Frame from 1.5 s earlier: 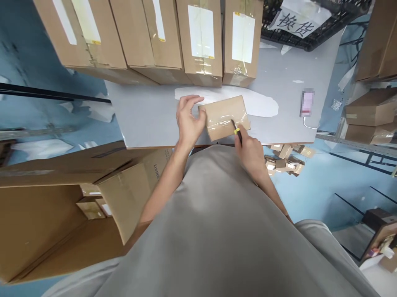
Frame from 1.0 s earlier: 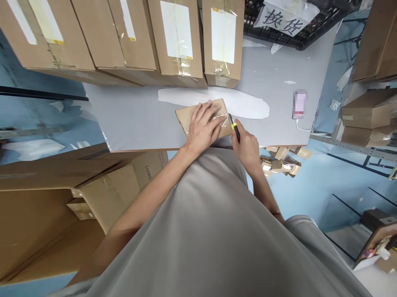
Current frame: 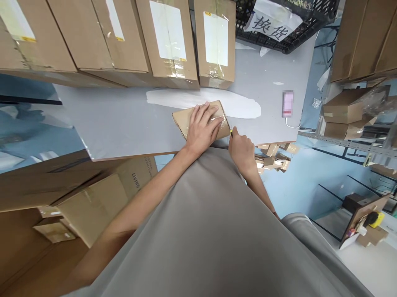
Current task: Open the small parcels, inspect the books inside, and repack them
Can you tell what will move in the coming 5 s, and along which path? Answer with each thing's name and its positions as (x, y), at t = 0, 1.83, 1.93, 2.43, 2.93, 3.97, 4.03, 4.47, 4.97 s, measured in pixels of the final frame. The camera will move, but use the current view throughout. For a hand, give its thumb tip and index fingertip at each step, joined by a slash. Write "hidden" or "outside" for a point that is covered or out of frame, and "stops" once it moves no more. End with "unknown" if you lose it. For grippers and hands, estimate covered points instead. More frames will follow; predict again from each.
small cardboard parcel: (200, 121) (205, 125) (206, 125) (203, 124) (202, 124) (211, 122) (211, 123) stops
yellow and black utility knife: (231, 131) (222, 118) (203, 128) (194, 130) (192, 126) (243, 126) stops
left hand: (222, 124)/(224, 118) (190, 134)/(183, 113) (191, 135)/(183, 112) (190, 136)/(190, 115) (192, 135)/(190, 114) (193, 127)/(187, 111) (193, 126)/(186, 111) (193, 119)/(184, 109) (191, 114)/(181, 104)
right hand: (232, 136)/(233, 126) (217, 123)/(218, 119) (202, 130)/(203, 125) (192, 133)/(195, 126) (193, 130)/(196, 124) (244, 129)/(244, 127) (245, 129)/(244, 127) (245, 127)/(241, 126) (244, 130)/(239, 127)

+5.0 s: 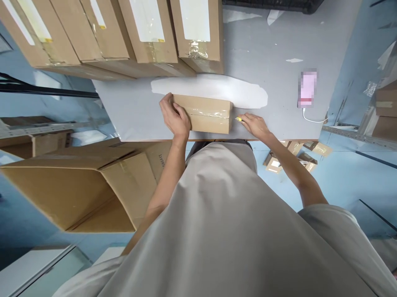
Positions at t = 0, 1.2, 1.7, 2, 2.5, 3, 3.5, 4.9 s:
small cardboard parcel: (202, 114) (178, 112) (179, 113) (177, 113) (177, 115) (175, 116) (173, 114) (179, 120)
yellow and black utility knife: (241, 120) (203, 115) (166, 125) (161, 124) (153, 127) (155, 129) (155, 129) (170, 135)
left hand: (180, 102)/(171, 91) (169, 100)/(175, 96) (157, 103)/(159, 97) (155, 102)/(159, 97) (157, 104)/(161, 100) (153, 103)/(163, 103) (150, 103)/(161, 100) (154, 104)/(166, 105)
right hand: (241, 122)/(238, 118) (195, 116)/(203, 105) (159, 129)/(168, 119) (156, 129)/(163, 120) (147, 131)/(158, 125) (151, 138)/(162, 133) (147, 134)/(160, 126) (166, 143)/(177, 138)

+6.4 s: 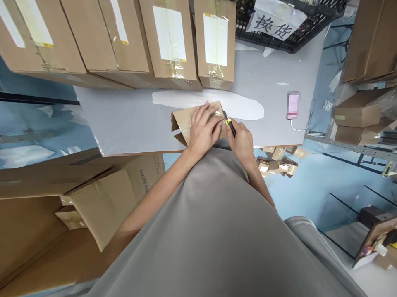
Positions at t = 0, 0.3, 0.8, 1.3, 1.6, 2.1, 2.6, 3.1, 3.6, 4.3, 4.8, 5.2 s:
small cardboard parcel: (198, 123) (197, 124) (200, 125) (199, 122) (199, 124) (199, 124) (200, 123) (203, 124) (203, 124) (229, 117) (193, 123) (189, 124)
yellow and black utility knife: (230, 123) (228, 123) (228, 131) (228, 133) (229, 136) (229, 132) (232, 140) (258, 121) (259, 129) stops
left hand: (222, 123)/(224, 120) (223, 124)/(223, 120) (222, 124)/(225, 122) (221, 124)/(223, 120) (221, 125)/(221, 121) (222, 125)/(221, 121) (224, 126)/(223, 121) (177, 124)/(167, 113) (178, 132)/(175, 127) (198, 115)/(202, 123) (159, 120)/(160, 120) (164, 124)/(167, 129)
right hand: (228, 126)/(225, 121) (229, 127)/(228, 121) (230, 135)/(230, 134) (231, 143)/(230, 136) (229, 143)/(230, 133) (230, 139)/(231, 129) (233, 144)/(234, 139) (256, 127)/(260, 119) (236, 114)/(234, 109) (260, 105)/(256, 109) (220, 118)/(219, 119) (214, 120)/(217, 113)

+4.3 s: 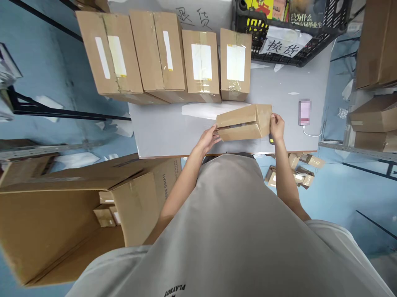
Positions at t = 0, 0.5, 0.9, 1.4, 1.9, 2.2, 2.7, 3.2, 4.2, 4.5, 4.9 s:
small cardboard parcel: (244, 123) (213, 129) (211, 128) (212, 127) (212, 130) (211, 129) (213, 130) (214, 136) stops
small pink book: hidden hidden hidden hidden hidden hidden hidden (212, 126) (220, 134) (217, 128) (216, 126)
left hand: (218, 121)/(220, 128) (187, 126)/(187, 127) (191, 129)/(193, 133) (200, 152)/(193, 139) (208, 146)/(211, 140) (199, 143)/(198, 133) (206, 142)/(201, 125) (223, 140)/(225, 142) (213, 132)/(215, 130) (209, 130)/(213, 126) (209, 132)/(211, 114)
right hand: (272, 111)/(268, 115) (236, 124)/(234, 126) (232, 124)/(234, 119) (231, 103)/(234, 99) (221, 129)/(219, 132) (230, 134)/(225, 129) (245, 137)/(239, 129) (228, 136)/(221, 131) (231, 141)/(226, 142) (229, 138)/(222, 136) (217, 147)/(197, 133)

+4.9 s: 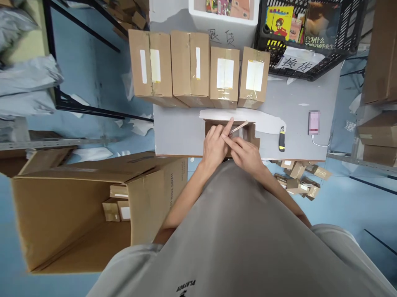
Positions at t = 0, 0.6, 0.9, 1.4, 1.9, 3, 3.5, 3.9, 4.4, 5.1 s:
small pink book: (236, 130) (235, 134) (236, 134) (235, 132) (238, 136) (235, 124) (235, 122) (232, 119) (239, 120) (237, 122)
left hand: (230, 134)/(232, 119) (228, 137)/(230, 121) (229, 138)/(232, 124) (229, 136)/(234, 136) (232, 142)/(236, 141) (237, 141)/(241, 137) (229, 128)/(230, 131) (232, 127)/(229, 126) (227, 125)/(223, 129) (220, 127)/(220, 130)
right hand: (235, 149)/(219, 135) (233, 150)/(219, 136) (233, 152)/(220, 143) (256, 123)/(250, 125) (242, 136)/(238, 127) (230, 141)/(235, 123) (245, 130)/(241, 119) (236, 130)/(237, 119) (246, 124)/(241, 123) (243, 124)/(237, 120)

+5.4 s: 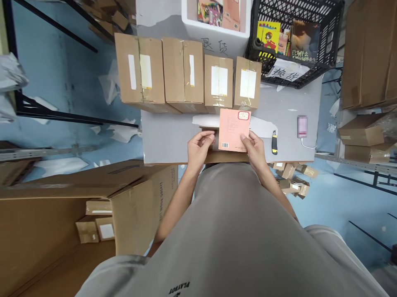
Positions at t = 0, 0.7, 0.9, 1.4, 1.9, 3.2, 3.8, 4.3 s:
small pink book: (234, 130) (224, 129) (233, 124) (232, 129) (226, 129) (231, 127) (237, 133) (235, 135)
left hand: (215, 135)/(212, 136) (225, 137)/(221, 138) (235, 145)/(235, 141) (215, 134)/(217, 134) (228, 135)/(222, 135) (232, 136)/(228, 131) (225, 134)/(220, 127) (225, 141)/(221, 138)
right hand: (241, 134)/(235, 129) (229, 135)/(231, 127) (231, 134)/(228, 127) (242, 131)/(233, 128) (245, 130)/(242, 124) (238, 136)/(234, 126) (245, 136)/(236, 132) (242, 138)/(241, 135)

